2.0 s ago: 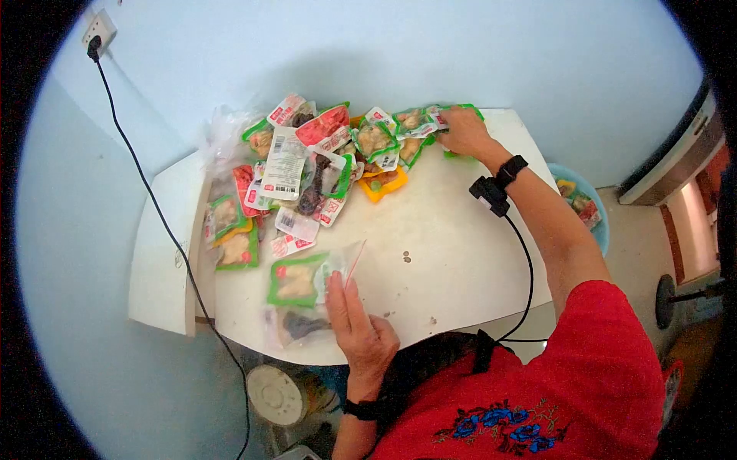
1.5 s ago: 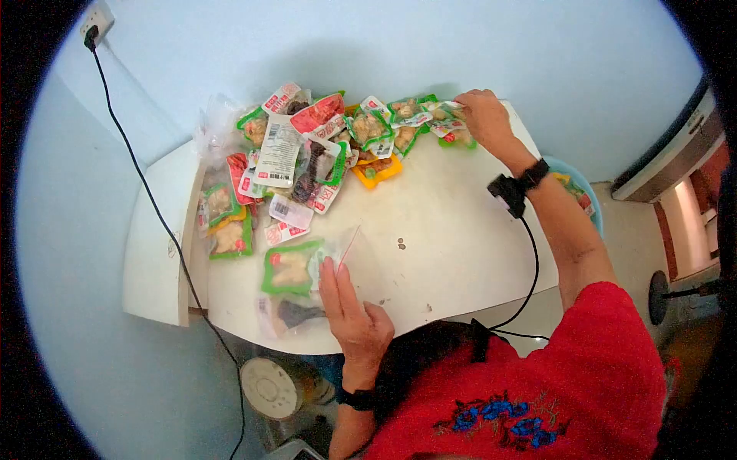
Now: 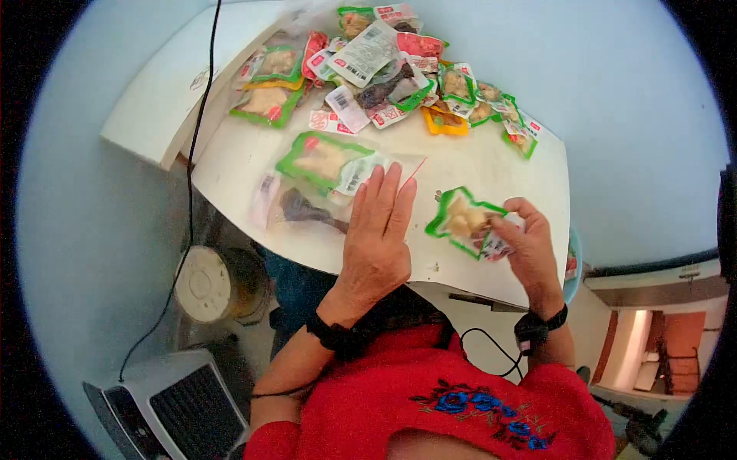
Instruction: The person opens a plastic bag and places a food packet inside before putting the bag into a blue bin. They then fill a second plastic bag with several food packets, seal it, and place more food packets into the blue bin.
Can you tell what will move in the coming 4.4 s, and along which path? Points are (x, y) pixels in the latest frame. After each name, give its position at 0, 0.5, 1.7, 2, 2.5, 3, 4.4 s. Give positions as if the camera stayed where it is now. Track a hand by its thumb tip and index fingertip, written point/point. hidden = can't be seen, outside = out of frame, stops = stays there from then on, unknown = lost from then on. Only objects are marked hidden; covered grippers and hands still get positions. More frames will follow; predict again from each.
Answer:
clear zip bag with green and dark snack packets: (325, 186) (315, 186) (311, 189) (311, 190) (323, 191) (325, 192) (397, 129)
green-edged snack packet: (470, 223) (366, 190) (301, 200) (299, 198) (294, 198) (297, 197) (387, 153)
right hand: (497, 218)/(500, 216) (419, 207)/(406, 187) (364, 226)/(350, 206) (363, 228)/(352, 205) (357, 209)/(344, 195) (357, 195)/(343, 190) (474, 109)/(479, 97)

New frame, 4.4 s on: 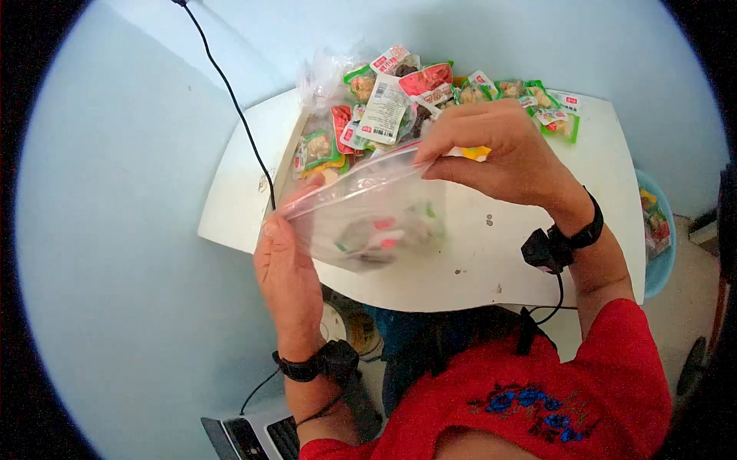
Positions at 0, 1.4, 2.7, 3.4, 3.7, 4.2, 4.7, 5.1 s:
clear zip bag with green and dark snack packets: (371, 219) (440, 194) (422, 185) (424, 190) (426, 188) (437, 191) (433, 202) (439, 223)
green-edged snack packet: (371, 237) (426, 222) (411, 205) (414, 208) (417, 205) (417, 212) hidden hidden
left hand: (274, 211)/(308, 188) (398, 190)/(382, 184) (342, 201)/(332, 196) (330, 206)/(322, 204) (346, 187)/(324, 165) (385, 176)/(379, 172) (387, 200)/(381, 194) (384, 217)/(380, 215)
right hand: (432, 168)/(426, 159) (468, 130)/(452, 108) (453, 132)/(451, 132) (450, 132)/(451, 134) (450, 133)/(451, 135) (457, 125)/(461, 128) (454, 184)/(429, 131) (463, 245)/(451, 232)

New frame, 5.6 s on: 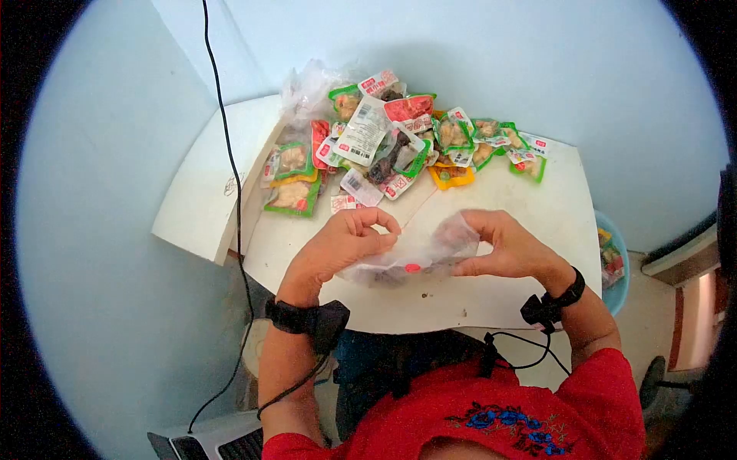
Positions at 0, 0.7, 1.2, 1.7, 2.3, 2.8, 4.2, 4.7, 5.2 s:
clear zip bag with green and dark snack packets: (415, 253) (399, 252) (424, 245) (520, 252) (645, 277) (605, 284) hidden hidden hidden
left hand: (393, 244)/(395, 238) (329, 243)/(370, 241) (392, 266)/(385, 238) (481, 267)/(479, 238) (483, 279)/(479, 261) (465, 275)/(467, 265) (463, 277)/(465, 266) (404, 179)/(415, 176) (364, 173)/(389, 166)
right hand: (456, 274)/(439, 239) (433, 252)/(425, 238) (480, 237)/(444, 219) (533, 300)/(529, 248) (663, 271)/(664, 259) (625, 270)/(627, 273) (633, 249)/(641, 240) (518, 108)/(508, 104) (312, 77)/(315, 59)

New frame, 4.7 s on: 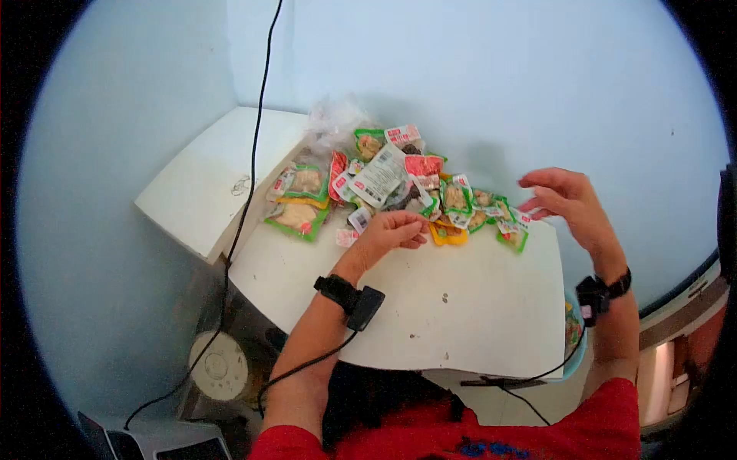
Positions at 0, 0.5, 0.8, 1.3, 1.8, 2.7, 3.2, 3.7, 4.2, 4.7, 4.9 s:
clear zip bag with red seal strip: (335, 122) (335, 122) (332, 123) (349, 89) (418, 168) (449, 242) (438, 276) (422, 276) (394, 279) (403, 280) (395, 279)
left hand: (418, 226)/(425, 226) (386, 213)/(405, 212) (383, 212)/(405, 212) (375, 204)/(402, 207) (363, 191)/(387, 185) (395, 217)/(409, 206) (406, 289)/(401, 270) (382, 275)/(381, 270) (340, 252)/(334, 242) (390, 273)/(387, 267) (451, 309)/(439, 299)
right hand: (538, 186)/(526, 181) (353, 110)/(359, 94) (344, 115)/(355, 108) (383, 73)/(386, 76) (459, 169)/(457, 169) (486, 241)/(478, 247) (481, 254)/(472, 260) (474, 257)/(467, 264) (455, 275)/(449, 279) (444, 284)/(446, 285) (442, 281)/(446, 288)

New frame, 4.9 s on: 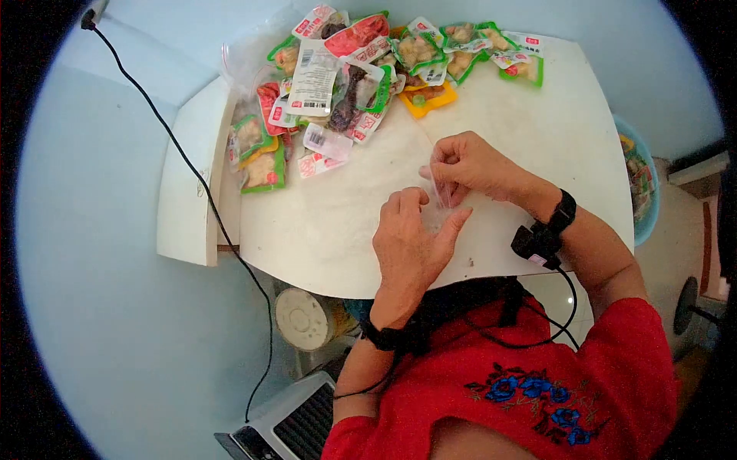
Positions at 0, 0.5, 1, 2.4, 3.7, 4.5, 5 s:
clear zip bag with red seal strip: (368, 193) (360, 196) (340, 208) (325, 204) (328, 212) (329, 215) (323, 214)
green-edged snack packet: (419, 51) (419, 51) (419, 51) (419, 51) (451, 138) (431, 163) (432, 190)
left hand: (451, 208)/(426, 202) (390, 202)/(385, 212) (388, 213)/(386, 216) (375, 244)/(358, 197) (381, 242)/(361, 193) (387, 234)/(363, 194) (386, 236)/(358, 191)
right hand: (424, 175)/(438, 179) (428, 192)/(434, 168) (431, 223)/(399, 209) (410, 106)/(405, 95) (469, 131)/(465, 111) (434, 134)/(440, 145) (460, 192)/(440, 168)

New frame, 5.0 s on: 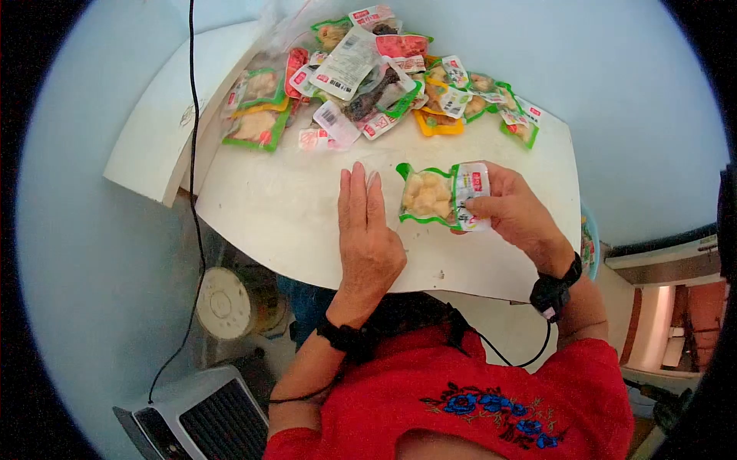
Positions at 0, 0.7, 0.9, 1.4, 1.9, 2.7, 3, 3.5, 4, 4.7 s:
clear zip bag with red seal strip: (325, 186) (326, 193) (311, 192) (302, 199) (322, 195) (332, 187) (336, 185) (337, 183) (340, 189) (321, 195)
green-edged snack packet: (442, 195) (334, 189) (320, 188) (304, 197) (301, 198) (307, 196) stops
green-edged snack packet: (484, 85) (484, 85) (484, 85) (484, 85) (484, 85) (484, 85) (484, 85) (511, 99) (471, 176) (474, 178)
left hand: (377, 228)/(374, 174) (390, 230)/(388, 180) (390, 231)/(384, 180) (385, 235)/(377, 180) (389, 233)/(379, 184) unknown
right hand: (466, 204)/(451, 180) (368, 195)/(351, 186) (368, 212)/(352, 194) (367, 203)/(352, 194) (362, 194)/(342, 193) (504, 110)/(505, 115) (497, 98)/(498, 116) (529, 109)/(528, 112) (505, 186)/(512, 175) (485, 193)/(494, 175)

